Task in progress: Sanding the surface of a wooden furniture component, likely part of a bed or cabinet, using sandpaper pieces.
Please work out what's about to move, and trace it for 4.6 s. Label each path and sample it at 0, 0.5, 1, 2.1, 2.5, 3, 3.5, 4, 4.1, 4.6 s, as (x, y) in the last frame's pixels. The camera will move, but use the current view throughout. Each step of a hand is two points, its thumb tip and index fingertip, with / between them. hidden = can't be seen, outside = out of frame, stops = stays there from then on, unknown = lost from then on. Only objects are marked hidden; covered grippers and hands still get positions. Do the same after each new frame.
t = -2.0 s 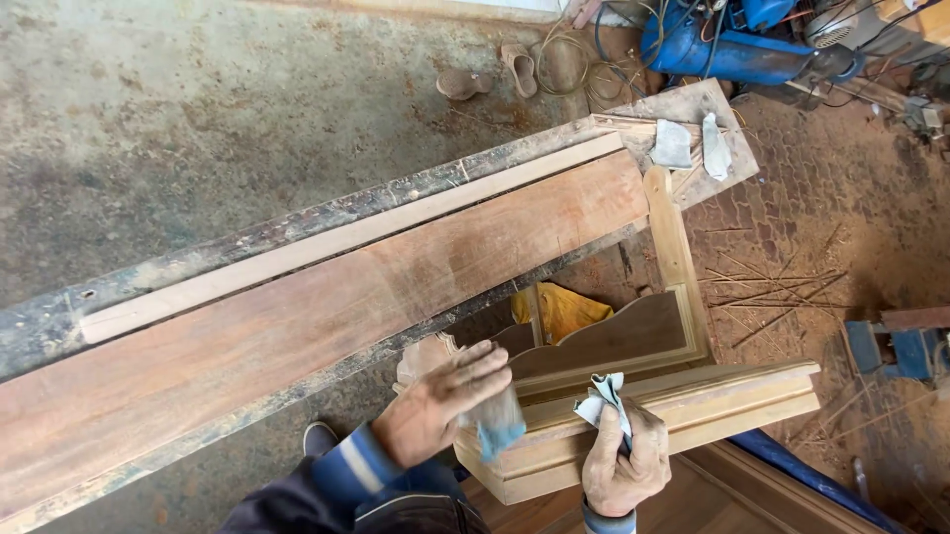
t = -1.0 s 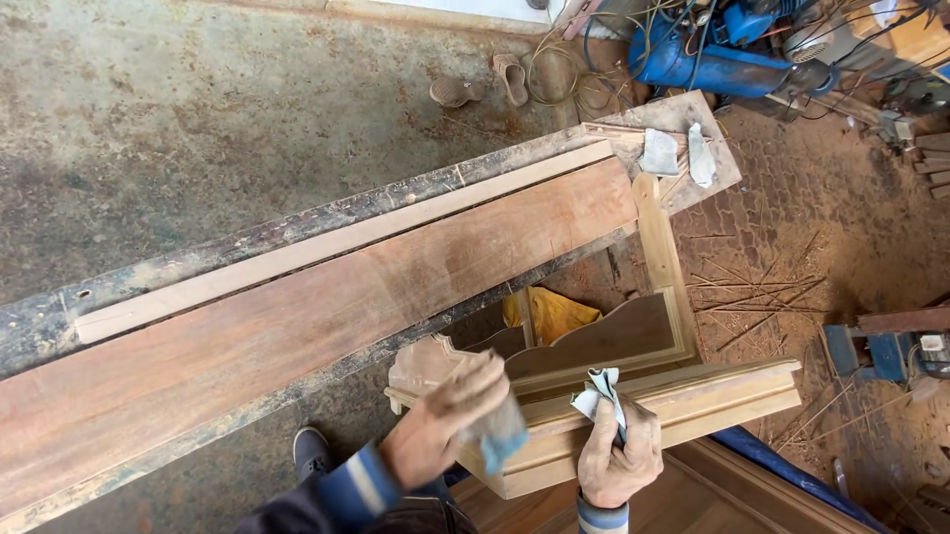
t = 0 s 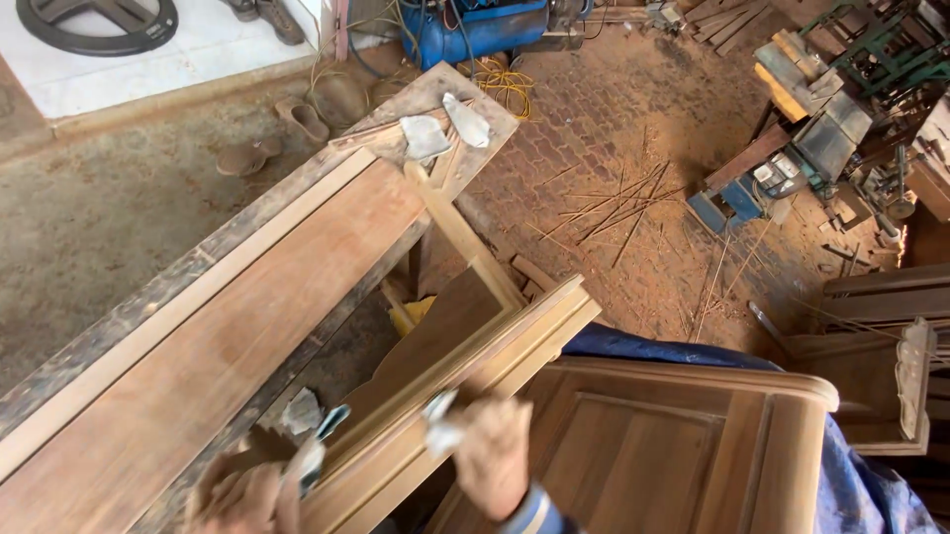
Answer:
crumpled blue-green sandpaper wad: (315, 449) (304, 454) (293, 458) (370, 450) (336, 410) (407, 408) (399, 424) (433, 437) (425, 434) (302, 416)
folded grey and blue sandpaper sheet: (439, 421) (478, 383) (454, 414) outside (473, 406) (436, 482) (428, 464) (452, 512) (455, 496) (525, 399)
right hand: (459, 423)/(474, 403) (504, 387)/(514, 386) (494, 389)/(484, 383) outside/(378, 486) (491, 426)/(493, 413) (474, 464)/(456, 487) (459, 456)/(456, 437) (498, 506)/(473, 434) (500, 522)/(473, 441) (526, 390)/(537, 374)

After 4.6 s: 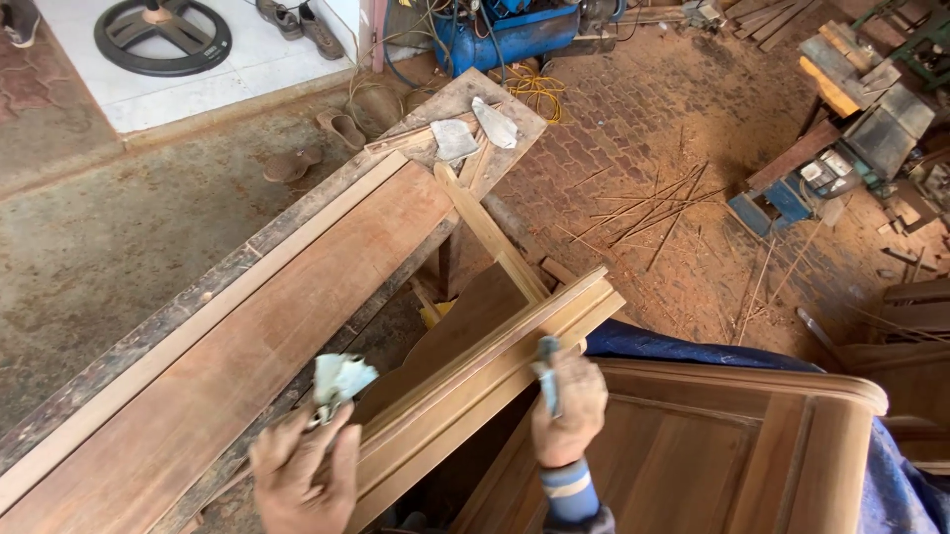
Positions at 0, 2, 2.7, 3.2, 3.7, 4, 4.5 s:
folded grey and blue sandpaper sheet: (548, 377) (525, 369) (592, 300) (551, 327) (507, 370) (604, 300) (576, 318)
right hand: (550, 369)/(559, 353) (559, 355)/(553, 337) (591, 314)/(595, 291) (552, 333)/(554, 311) (533, 374)/(521, 342) (601, 314)/(600, 295) (569, 346)/(569, 318)

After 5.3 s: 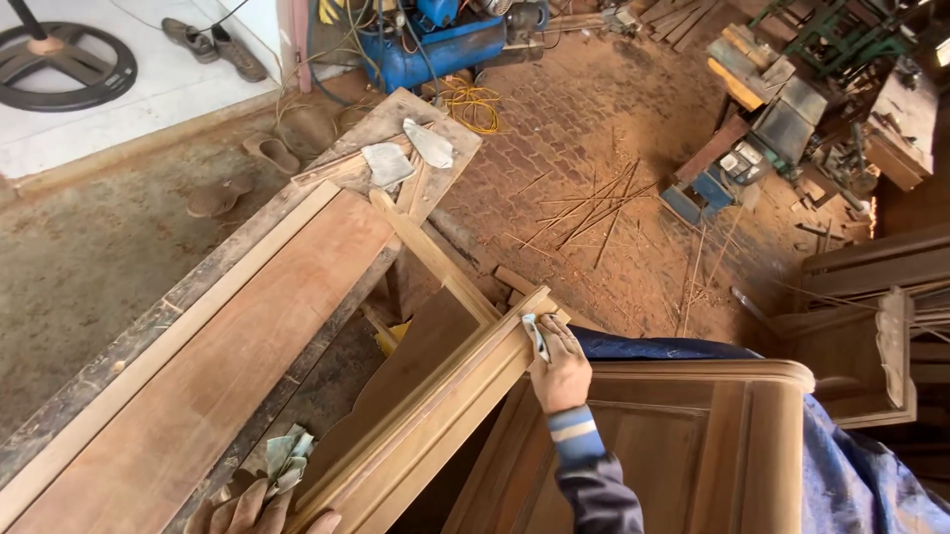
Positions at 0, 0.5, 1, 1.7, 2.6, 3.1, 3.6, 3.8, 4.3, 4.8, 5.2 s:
folded grey and blue sandpaper sheet: (534, 335) (526, 339) (515, 360) (510, 379) (530, 369) (515, 357) (517, 361) (512, 354) (519, 341) (547, 321) (523, 344)
right hand: (533, 348)/(533, 329) (523, 360)/(520, 338) (521, 375)/(518, 345) (512, 367)/(508, 356) (531, 377)/(524, 359) (531, 354)/(536, 340) (524, 381)/(518, 350) (515, 370)/(514, 346) (512, 374)/(510, 358) (539, 344)/(536, 332) (521, 366)/(520, 347)

